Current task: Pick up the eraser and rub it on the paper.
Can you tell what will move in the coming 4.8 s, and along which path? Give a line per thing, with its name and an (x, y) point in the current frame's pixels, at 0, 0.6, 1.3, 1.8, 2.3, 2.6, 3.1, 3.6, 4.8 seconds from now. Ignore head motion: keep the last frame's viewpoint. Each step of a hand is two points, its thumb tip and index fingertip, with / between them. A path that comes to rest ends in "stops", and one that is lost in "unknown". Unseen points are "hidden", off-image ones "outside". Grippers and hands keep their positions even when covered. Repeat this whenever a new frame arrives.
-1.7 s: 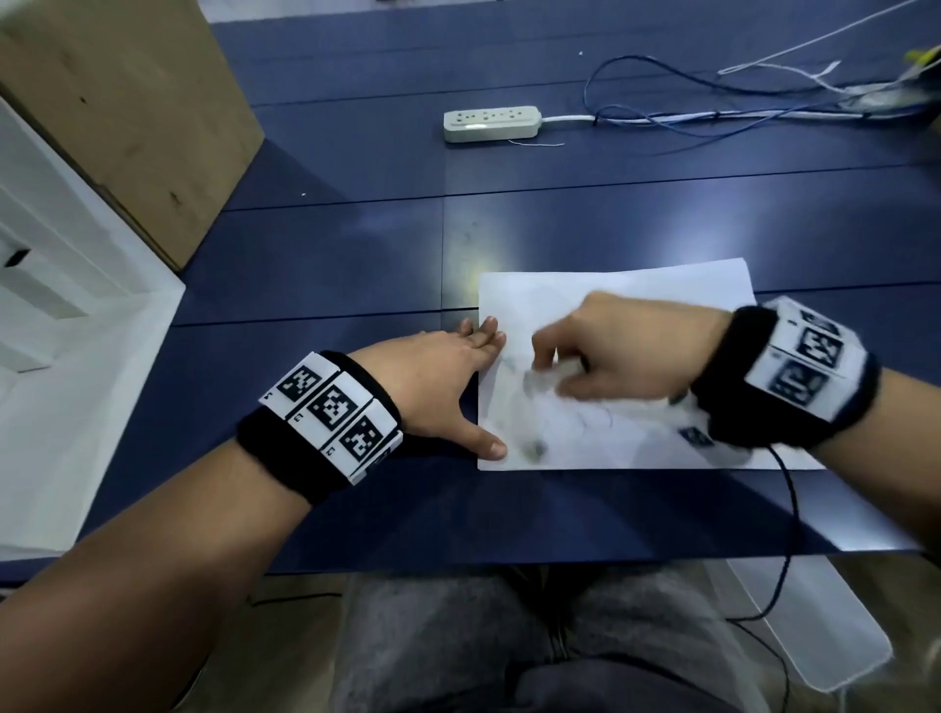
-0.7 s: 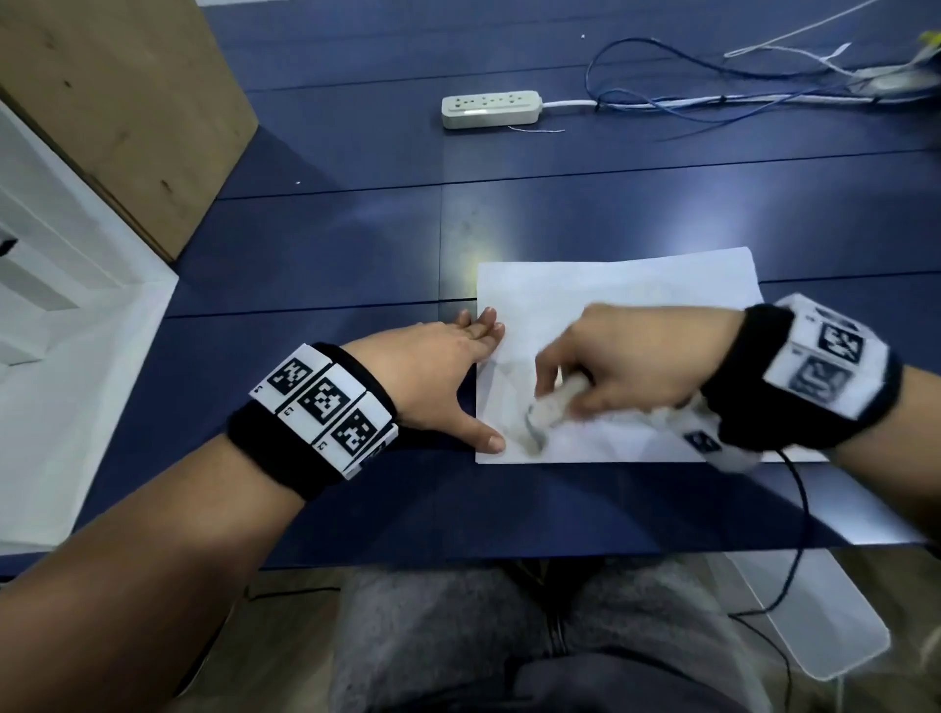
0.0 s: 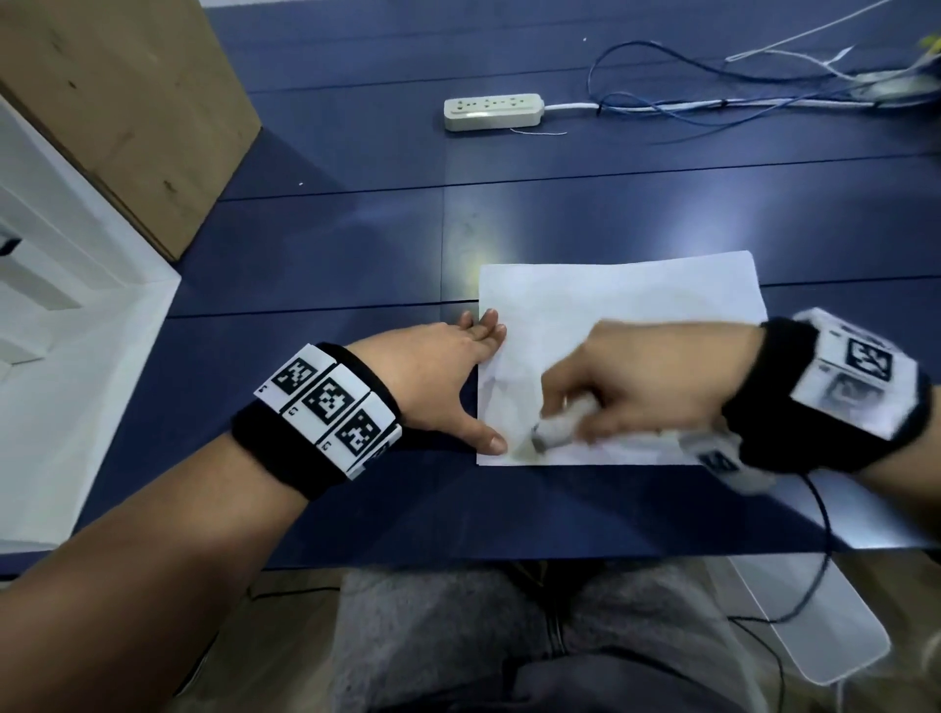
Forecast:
white eraser: (563, 423) (562, 367) (571, 430) (571, 396) (576, 337) (568, 403) (575, 343) (579, 333) (590, 331)
right hand: (568, 422)/(550, 411) (562, 373)/(553, 366) (584, 442)/(560, 437) (573, 397)/(553, 388) (569, 346)/(568, 334) (572, 408)/(553, 397) (570, 351)/(565, 345) (572, 341)/(570, 332) (581, 340)/(577, 331)

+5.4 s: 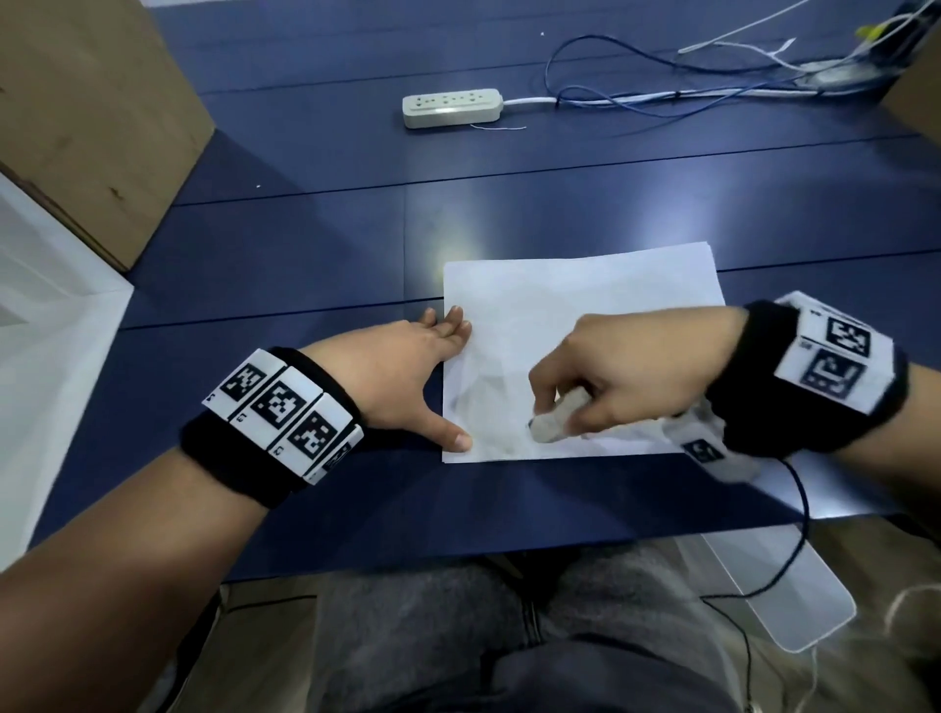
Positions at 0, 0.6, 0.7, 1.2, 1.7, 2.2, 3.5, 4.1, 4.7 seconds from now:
white eraser: (559, 416) (546, 320) (550, 323) (555, 391) (563, 410) (555, 348) (556, 326) (575, 420) (559, 344)
left hand: (469, 442)/(471, 316) (471, 444)/(472, 317) (470, 444)/(471, 317) (469, 444)/(470, 317) (469, 447)/(481, 321) (485, 432)/(485, 323) stops
right hand: (556, 423)/(544, 414) (540, 327)/(540, 322) (544, 327)/(544, 322) (557, 394)/(545, 386) (560, 418)/(547, 408) (548, 358)/(549, 347) (546, 332)/(551, 325) (580, 428)/(563, 416) (554, 351)/(553, 343)

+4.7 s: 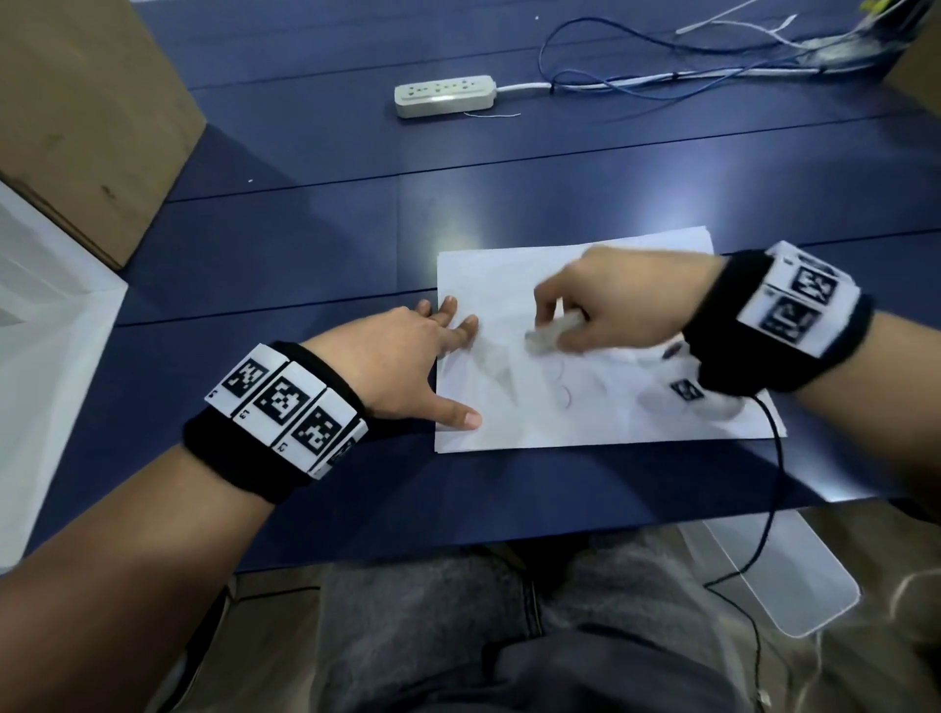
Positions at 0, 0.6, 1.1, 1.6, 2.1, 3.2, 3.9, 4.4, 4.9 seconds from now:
white eraser: (553, 332) (560, 366) (573, 411) (562, 360) (569, 308) (562, 333) (581, 389) (571, 337) (577, 314)
left hand: (480, 421)/(479, 313) (479, 423)/(478, 313) (479, 423)/(478, 313) (480, 421)/(479, 313) (480, 423)/(482, 314) (479, 423)/(480, 312) (494, 422)/(509, 323) (503, 420)/(509, 336) (502, 422)/(505, 337)
right hand: (547, 340)/(547, 332) (562, 375)/(551, 367) (580, 428)/(561, 418) (560, 370)/(556, 365) (561, 321)/(562, 316) (551, 342)/(557, 334) (577, 407)/(566, 392) (561, 355)/(562, 344) (573, 322)/(572, 314)

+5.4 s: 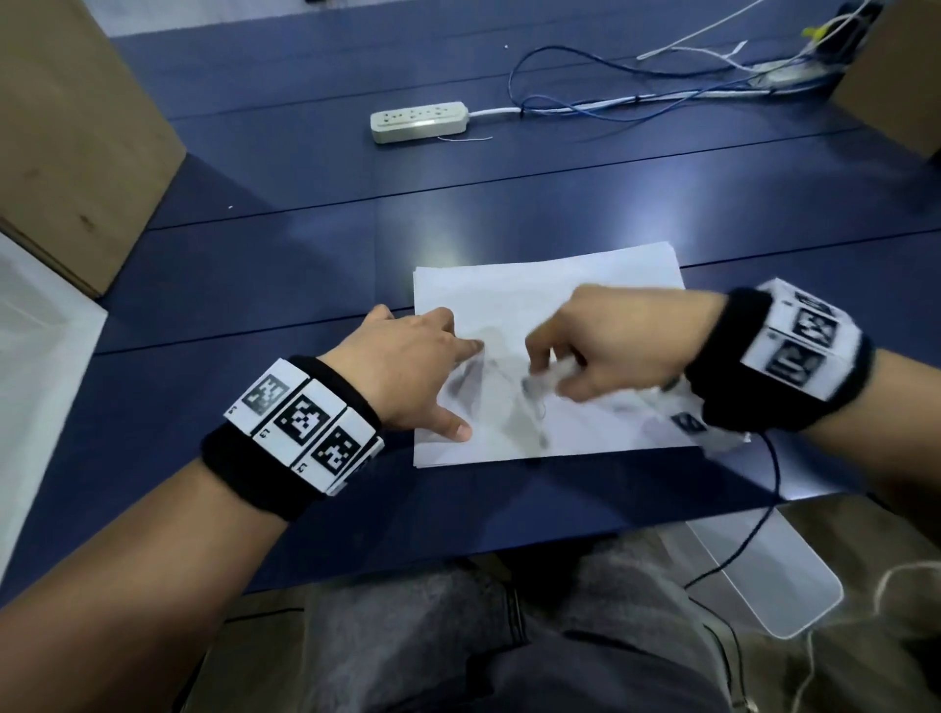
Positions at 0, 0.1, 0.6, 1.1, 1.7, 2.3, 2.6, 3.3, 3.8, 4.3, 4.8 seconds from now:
white eraser: (548, 378) (558, 413) (547, 343) (554, 334) (562, 400) (564, 375) (556, 327) (552, 376) (552, 326) (562, 362) (573, 403)
right hand: (560, 387)/(542, 376) (567, 418)/(544, 409) (552, 350)/(544, 340) (549, 350)/(549, 340) (567, 402)/(548, 394) (565, 386)/(553, 373) (548, 334)/(553, 329) (559, 383)/(544, 371) (537, 336)/(547, 328) (566, 372)/(559, 362) (583, 410)/(561, 401)

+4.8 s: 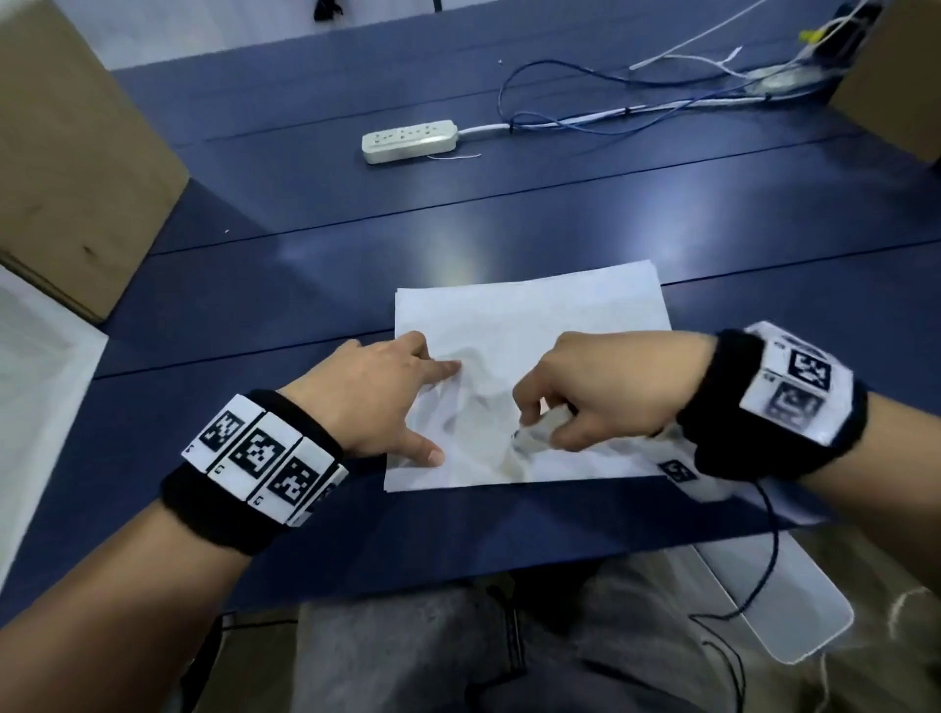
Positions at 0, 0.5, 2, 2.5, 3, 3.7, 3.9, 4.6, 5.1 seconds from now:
white eraser: (541, 429) (615, 350) (551, 295) (555, 341) (558, 338) (564, 352) (551, 286) (564, 329) (564, 282)
left hand: (445, 455)/(461, 357) (458, 414)/(468, 329) (524, 369)/(505, 322) (524, 371)/(496, 326) (525, 370)/(497, 325) (524, 371)/(502, 320) stops
right hand: (550, 436)/(530, 426) (616, 369)/(605, 353) (553, 292)/(557, 292) (559, 333)/(572, 341) (564, 331)/(571, 339) (568, 349)/(587, 346) (554, 283)/(561, 292) (563, 326)/(581, 330) (568, 282)/(574, 289)

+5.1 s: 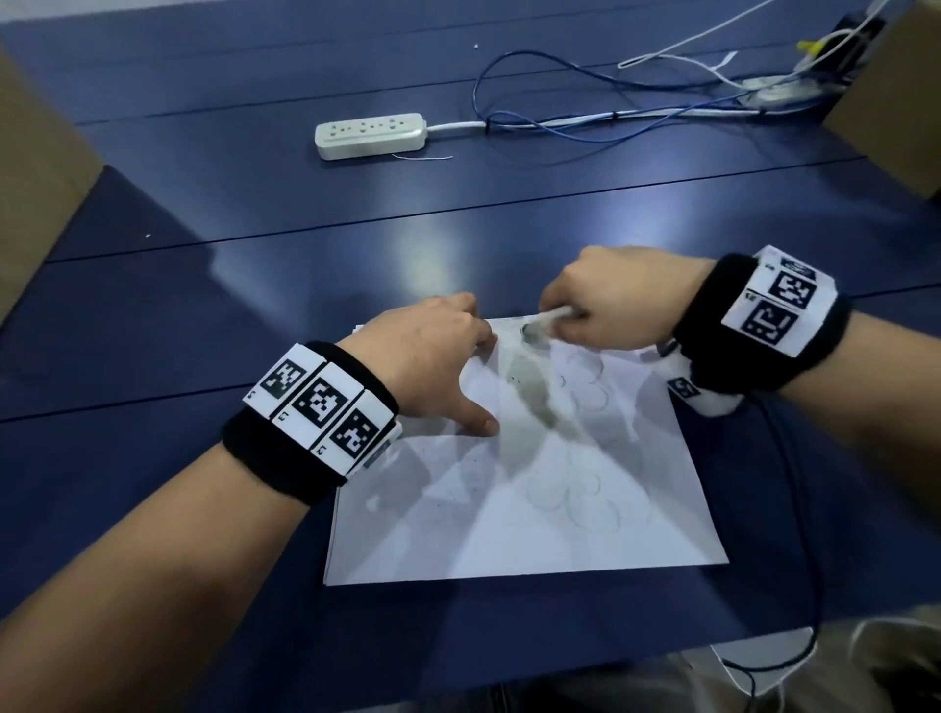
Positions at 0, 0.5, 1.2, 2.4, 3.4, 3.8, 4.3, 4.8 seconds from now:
white eraser: (545, 322) (548, 345) (550, 327) (564, 327) (577, 418) (579, 415) (564, 346) (570, 323)
left hand: (500, 429)/(482, 361) (500, 429)/(478, 358) (501, 429)/(481, 357) (516, 430)/(507, 347) (519, 434)/(505, 344) (517, 432)/(505, 344) (518, 431)/(509, 345) (518, 432)/(518, 342)
right hand: (551, 325)/(556, 328) (553, 354)/(565, 352) (559, 331)/(560, 334) (566, 327)/(576, 329) (564, 433)/(604, 418) (573, 432)/(608, 419) (567, 353)/(576, 351) (573, 331)/(589, 333)

